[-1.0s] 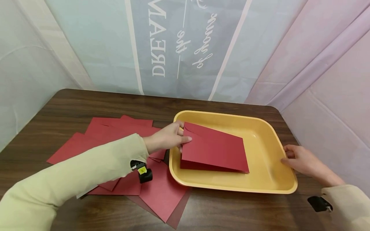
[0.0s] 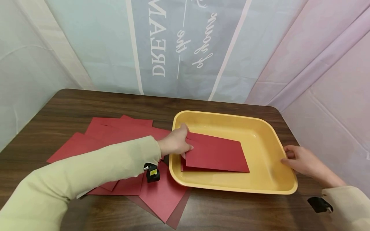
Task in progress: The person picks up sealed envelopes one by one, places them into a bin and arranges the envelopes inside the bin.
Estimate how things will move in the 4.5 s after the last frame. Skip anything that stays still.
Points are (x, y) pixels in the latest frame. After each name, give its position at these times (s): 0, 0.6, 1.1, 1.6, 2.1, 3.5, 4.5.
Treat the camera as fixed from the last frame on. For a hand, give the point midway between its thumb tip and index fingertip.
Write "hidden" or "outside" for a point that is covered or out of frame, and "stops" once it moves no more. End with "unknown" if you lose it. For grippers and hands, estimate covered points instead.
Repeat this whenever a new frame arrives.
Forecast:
left hand: (194, 140) (190, 141) (192, 146) (190, 150) (191, 148) (179, 128) (155, 140)

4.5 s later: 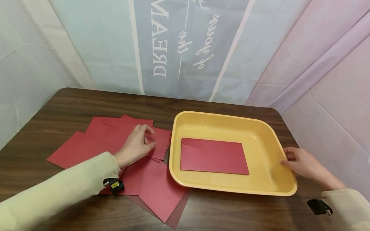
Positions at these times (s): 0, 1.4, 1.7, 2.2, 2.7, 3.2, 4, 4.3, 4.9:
red envelope: (151, 141) (142, 140) (142, 140) (143, 138) (143, 135) (142, 136) (142, 135) (140, 131) (137, 126)
left hand: (156, 140) (125, 134) (126, 135) (126, 136) (125, 136) (118, 133) (116, 132) (116, 130) (109, 119)

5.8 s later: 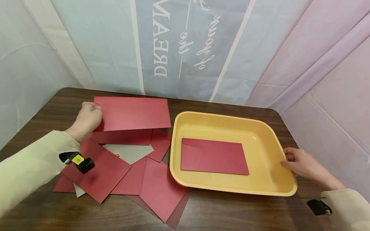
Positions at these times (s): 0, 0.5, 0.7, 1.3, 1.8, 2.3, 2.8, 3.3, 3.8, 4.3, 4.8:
red envelope: (132, 114) (145, 115) (150, 115) (172, 128) (189, 140) (200, 144) (210, 150) (215, 151) (216, 151) (215, 154) (213, 156)
left hand: (98, 107) (112, 106) (117, 107) (142, 117) (161, 126) (172, 131) (186, 135) (194, 137) (194, 135) (192, 135) (192, 140)

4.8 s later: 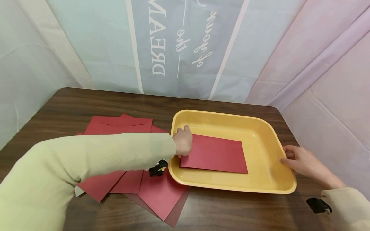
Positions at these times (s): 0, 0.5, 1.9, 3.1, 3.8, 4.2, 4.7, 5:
left hand: (190, 138) (191, 143) (199, 136) (157, 110) (129, 105) (114, 105) (105, 109) (104, 117)

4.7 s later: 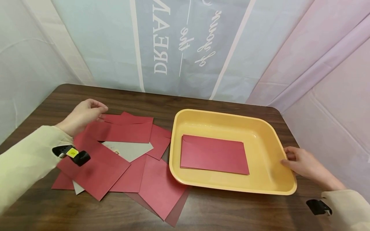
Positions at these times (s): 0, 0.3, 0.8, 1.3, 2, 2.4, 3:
left hand: (106, 108) (105, 115) (107, 126) (103, 129) (104, 129) stops

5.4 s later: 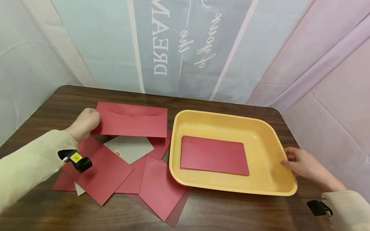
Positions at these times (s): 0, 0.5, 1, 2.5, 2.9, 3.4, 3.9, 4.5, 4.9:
red envelope: hidden (136, 122) hidden (184, 138) (194, 144) (208, 148) (213, 150) (216, 151) (215, 153)

